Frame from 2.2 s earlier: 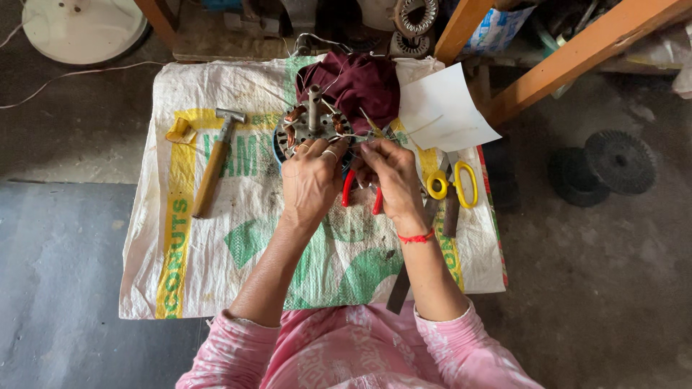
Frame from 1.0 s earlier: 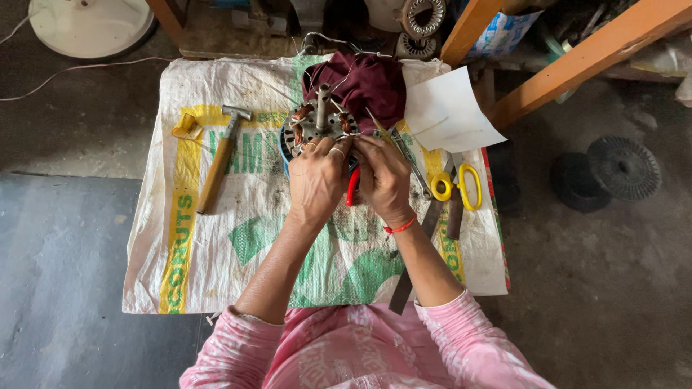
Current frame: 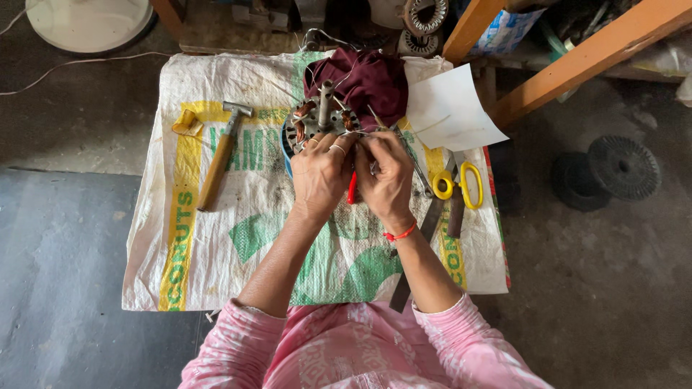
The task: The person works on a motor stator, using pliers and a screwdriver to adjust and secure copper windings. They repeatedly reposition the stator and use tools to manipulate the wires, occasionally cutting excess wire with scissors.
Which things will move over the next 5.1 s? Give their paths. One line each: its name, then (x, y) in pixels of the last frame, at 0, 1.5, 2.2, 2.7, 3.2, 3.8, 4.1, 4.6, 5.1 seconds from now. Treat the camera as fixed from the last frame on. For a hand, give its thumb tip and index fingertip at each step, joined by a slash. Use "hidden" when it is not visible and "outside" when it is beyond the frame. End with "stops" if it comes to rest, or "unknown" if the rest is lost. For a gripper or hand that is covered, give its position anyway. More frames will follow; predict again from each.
left hand: (352, 147)/(353, 133) (350, 149)/(351, 142) stops
right hand: (361, 147)/(360, 141) (367, 156)/(366, 149) (367, 143)/(366, 145) (363, 139)/(367, 147) (371, 146)/(373, 159) (370, 155)/(372, 154) (366, 148)/(368, 150) (364, 149)/(366, 151) (363, 152)/(367, 156)

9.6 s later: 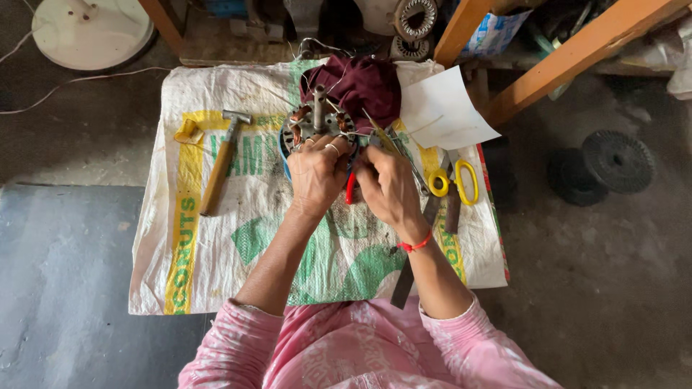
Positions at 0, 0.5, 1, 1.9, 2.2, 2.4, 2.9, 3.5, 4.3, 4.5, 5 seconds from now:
left hand: (345, 154)/(345, 149) (349, 149)/(345, 148) (314, 189)/(303, 187) (353, 171)/(297, 156) (332, 161)/(311, 155) (326, 159)/(308, 150) (324, 163)/(321, 152) (336, 169)/(322, 152) (334, 165)/(318, 149) stops
right hand: (359, 155)/(367, 160) (380, 159)/(381, 169) (395, 144)/(380, 166) (376, 153)/(374, 164) (375, 153)/(374, 162) (384, 152)/(379, 161) (400, 151)/(393, 160) (444, 147)/(423, 152) (354, 178)/(358, 180) (367, 185)/(369, 188) (431, 176)/(430, 177)

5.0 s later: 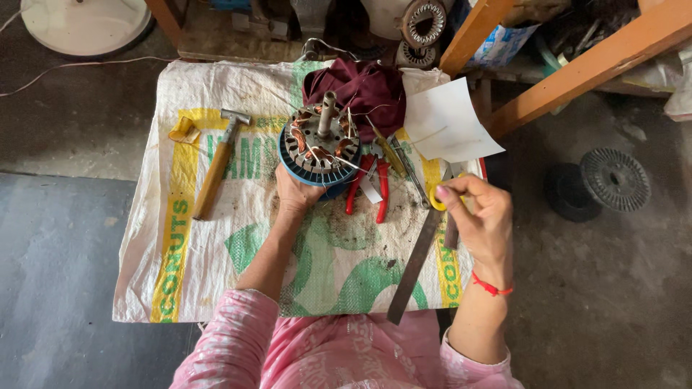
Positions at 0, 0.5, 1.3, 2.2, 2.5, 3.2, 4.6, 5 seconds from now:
left hand: (337, 169)/(322, 153) (334, 171)/(318, 154) (322, 165)/(309, 161) (331, 166)/(319, 161) (337, 169)/(321, 157) (341, 173)/(321, 155) (351, 170)/(304, 153) (345, 181)/(307, 158)
right hand: (441, 192)/(439, 192) (324, 189)/(352, 145) (307, 178)/(309, 175) (289, 225)/(287, 214) (286, 242)/(281, 231) (436, 147)/(418, 155) (393, 160)/(383, 170) (446, 145)/(440, 135)

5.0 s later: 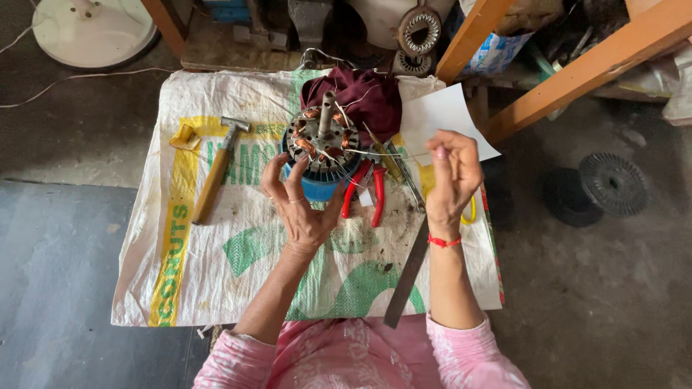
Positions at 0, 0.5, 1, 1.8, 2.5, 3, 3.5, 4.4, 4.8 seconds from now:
left hand: (339, 184)/(301, 161) (339, 185)/(311, 160) (334, 186)/(322, 161) (326, 185)/(319, 160) (326, 186)/(320, 161) (327, 186)/(322, 159) (324, 186)/(320, 161) (326, 186)/(320, 161) (331, 186)/(320, 160)
right hand: (435, 149)/(430, 140) (465, 158)/(464, 126) (340, 176)/(324, 143) (335, 168)/(327, 149) (333, 172)/(327, 151) (338, 169)/(329, 151) (334, 175)/(330, 138) (338, 174)/(344, 153) (342, 159)/(335, 145)

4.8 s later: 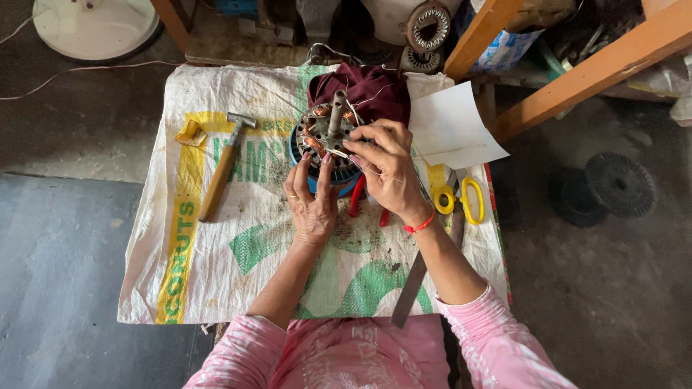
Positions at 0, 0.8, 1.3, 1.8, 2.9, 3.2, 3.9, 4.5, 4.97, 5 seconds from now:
left hand: (338, 183)/(329, 157) (337, 183)/(329, 157) (335, 185)/(328, 158) (356, 188)/(289, 156) (335, 168)/(324, 153) (342, 167)/(316, 153) (349, 172)/(321, 160) (266, 138)/(269, 128) (311, 135)/(306, 119) (311, 134)/(307, 118)
right hand: (352, 156)/(344, 142) (347, 153)/(339, 145) (355, 149)/(347, 141) (403, 162)/(397, 159) (393, 166)/(394, 164) (405, 162)/(400, 162) (409, 161)/(409, 155) (406, 161)/(408, 158) stops

